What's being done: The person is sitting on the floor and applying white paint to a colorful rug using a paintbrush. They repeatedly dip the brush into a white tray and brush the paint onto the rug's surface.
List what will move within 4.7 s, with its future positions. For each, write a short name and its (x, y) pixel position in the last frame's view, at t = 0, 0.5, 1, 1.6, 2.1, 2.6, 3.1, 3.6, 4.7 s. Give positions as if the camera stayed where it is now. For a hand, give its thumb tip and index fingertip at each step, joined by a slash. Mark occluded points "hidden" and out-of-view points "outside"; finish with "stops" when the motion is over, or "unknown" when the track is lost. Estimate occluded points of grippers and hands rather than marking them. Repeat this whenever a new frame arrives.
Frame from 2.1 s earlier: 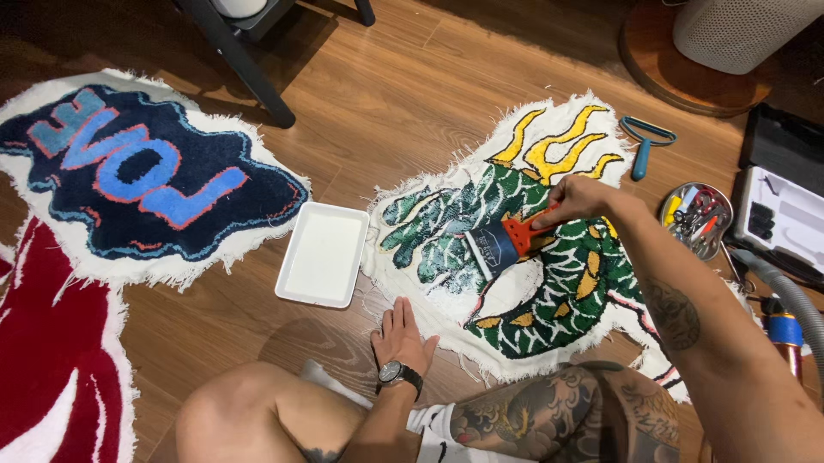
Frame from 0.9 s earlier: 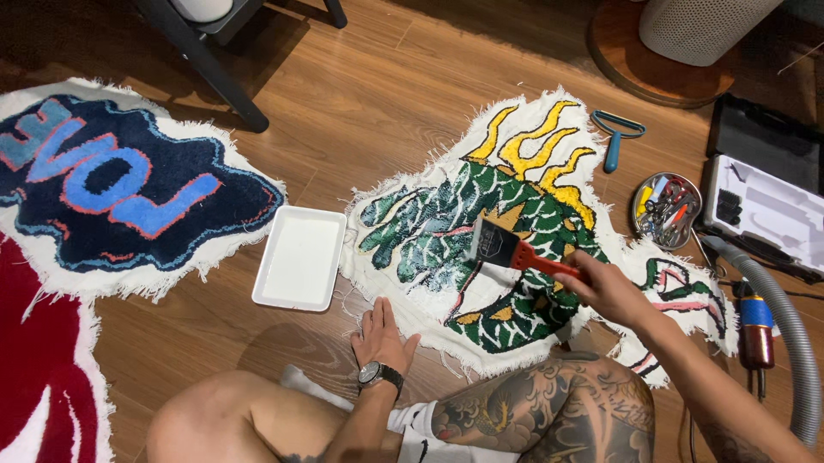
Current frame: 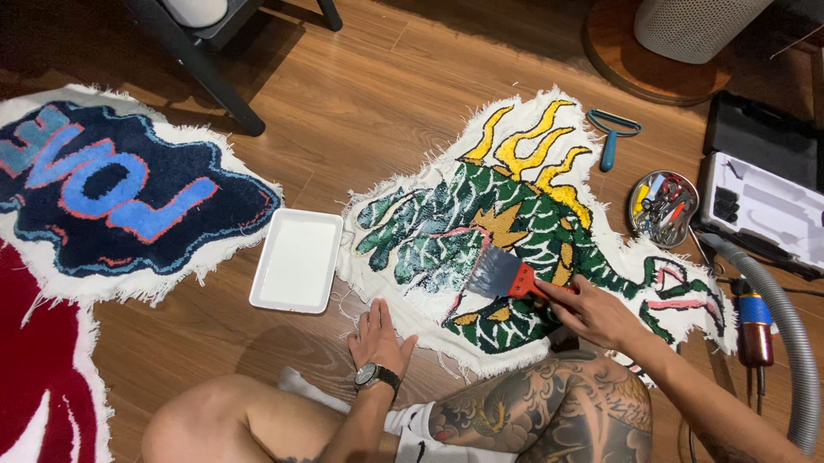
metal scraper with red handle: (515, 278) (526, 263) (517, 261) (465, 288) (484, 257) (465, 256) (461, 263) (439, 274) (439, 252)
left hand: (413, 336)/(382, 301) (412, 337)/(382, 301) (412, 338)/(382, 301) (432, 343)/(378, 298) (431, 348)/(378, 297) stops
right hand: (556, 307)/(538, 279) (565, 293)/(546, 265) (558, 277)/(537, 255) (481, 279)/(498, 268) (496, 243)/(530, 242) (470, 246)/(491, 231) (466, 252)/(484, 232) (438, 267)/(461, 243) (441, 247)/(469, 226)

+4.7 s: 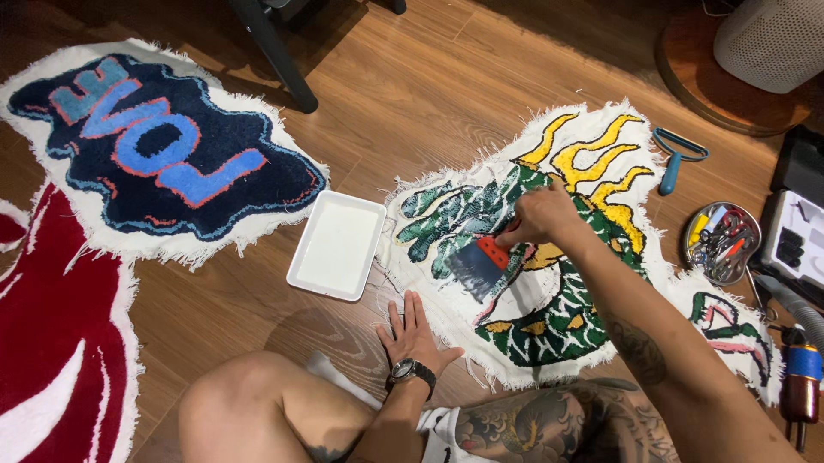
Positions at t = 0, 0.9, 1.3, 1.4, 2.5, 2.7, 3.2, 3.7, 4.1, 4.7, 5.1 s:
metal scraper with red handle: (489, 255) (528, 229) (524, 247) (533, 239) (531, 248) (527, 243) (529, 244) (527, 248) (530, 245) (544, 236) (539, 226)
right hand: (493, 250)/(524, 233) (543, 217)/(578, 217) (536, 239)/(569, 236) (550, 229)/(586, 228) (548, 241)/(584, 247) (548, 239)/(579, 250) (549, 238)/(582, 251) (549, 239)/(574, 254) (552, 238)/(577, 255) (564, 230)/(599, 246) (554, 222)/(595, 245)

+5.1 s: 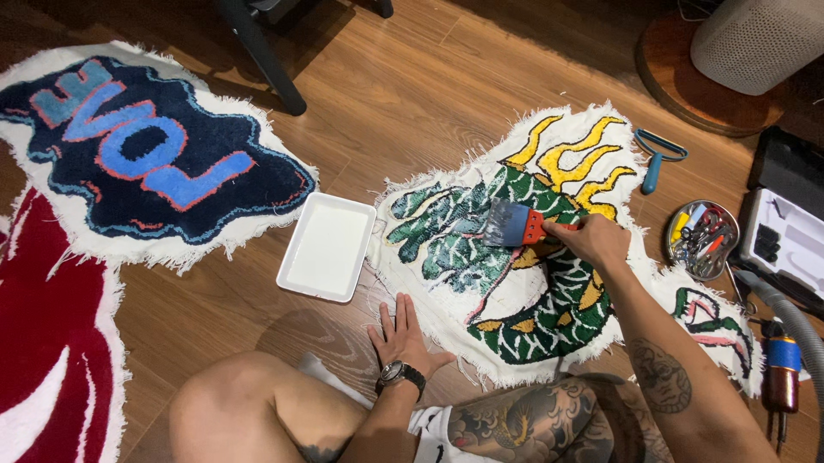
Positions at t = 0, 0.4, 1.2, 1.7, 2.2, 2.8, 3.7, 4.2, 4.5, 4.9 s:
metal scraper with red handle: (525, 226) (526, 234) (381, 243) (371, 246) (359, 247) (372, 243) (375, 243) (383, 245) (438, 231) (464, 259)
right hand: (540, 222)/(579, 244) (542, 233)/(575, 253) (400, 243)/(429, 257) (394, 248)/(418, 260) (383, 248)/(407, 263) (398, 251)/(420, 266) (400, 255)/(417, 270) (407, 256)/(423, 272) (462, 245)/(479, 264) (491, 252)/(516, 264)

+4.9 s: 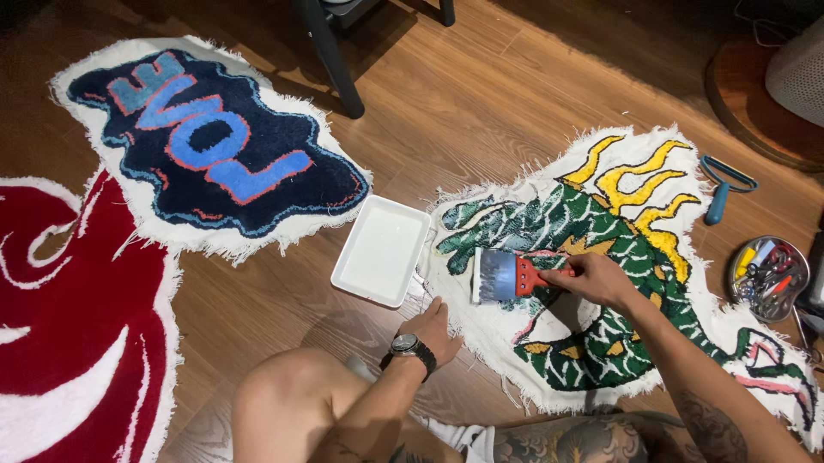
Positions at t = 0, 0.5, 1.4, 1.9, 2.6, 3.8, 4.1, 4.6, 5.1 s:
metal scraper with red handle: (516, 275) (489, 255) (519, 239) (507, 233) (526, 212) (573, 262) (586, 262) (587, 261) (575, 272)
right hand: (547, 271)/(571, 286) (504, 243)/(531, 237) (531, 227)/(559, 221) (516, 223)/(549, 218) (546, 205)/(579, 218) (600, 258)/(625, 277) (608, 260)/(639, 277) (613, 266)/(642, 286) (619, 309)/(615, 292)

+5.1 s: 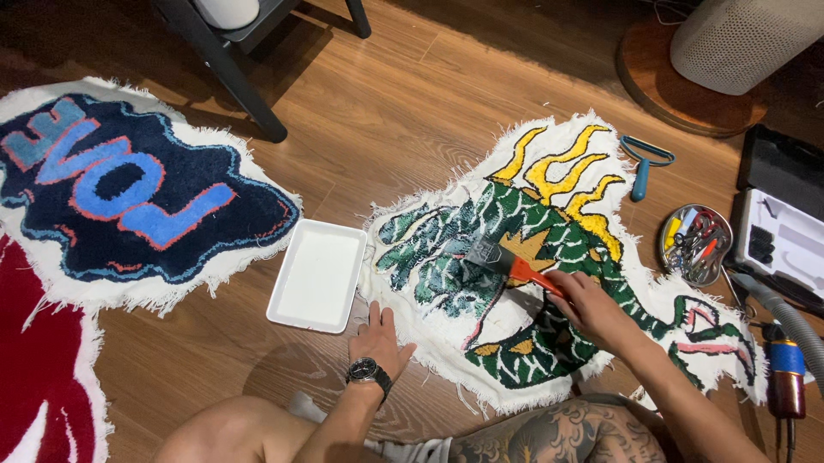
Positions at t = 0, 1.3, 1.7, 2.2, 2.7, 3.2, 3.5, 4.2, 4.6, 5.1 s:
metal scraper with red handle: (511, 266) (507, 269) (454, 296) (449, 285) (448, 274) (426, 269) (430, 245) (430, 264) (430, 257) (441, 246)
right hand: (554, 298)/(550, 281) (552, 284)/(536, 256) (479, 280)/(462, 277) (472, 271)/(455, 263) (469, 261)/(454, 252) (435, 249)/(425, 247) (434, 221)/(425, 223) (445, 239)/(440, 237) (443, 232)/(438, 232) (454, 225)/(452, 222)

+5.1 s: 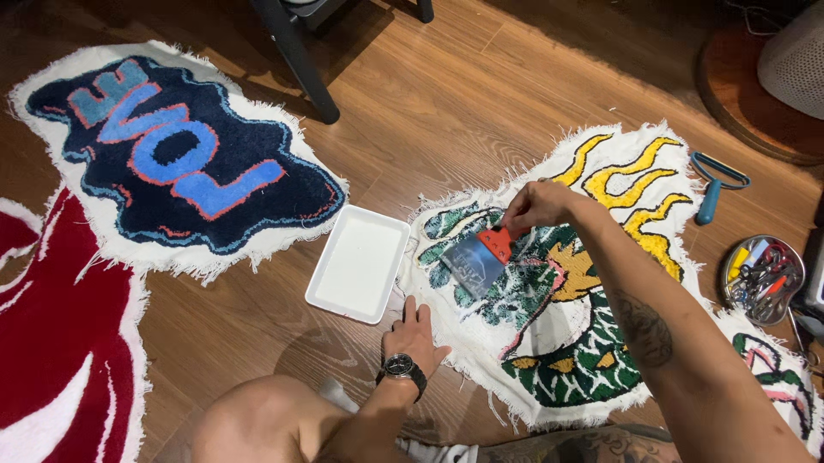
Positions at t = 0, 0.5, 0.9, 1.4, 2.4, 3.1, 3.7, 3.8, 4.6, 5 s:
metal scraper with red handle: (489, 248) (492, 249) (494, 237) (472, 237) (496, 251) (499, 256) (489, 253) (490, 251) (518, 234) (478, 251)
left hand: (447, 349)/(423, 315) (447, 350)/(422, 313) (448, 351)/(422, 314) (448, 351)/(421, 309) (454, 355)/(416, 316) (454, 356)/(411, 293) stops
right hand: (507, 229)/(504, 225) (510, 227)/(508, 226) (510, 215)/(510, 217) (487, 218)/(489, 219) (515, 234)/(514, 234) (525, 258)/(527, 257) (515, 250)/(522, 253) (517, 247)/(522, 250) (553, 232)/(555, 244) (497, 235)/(506, 242)

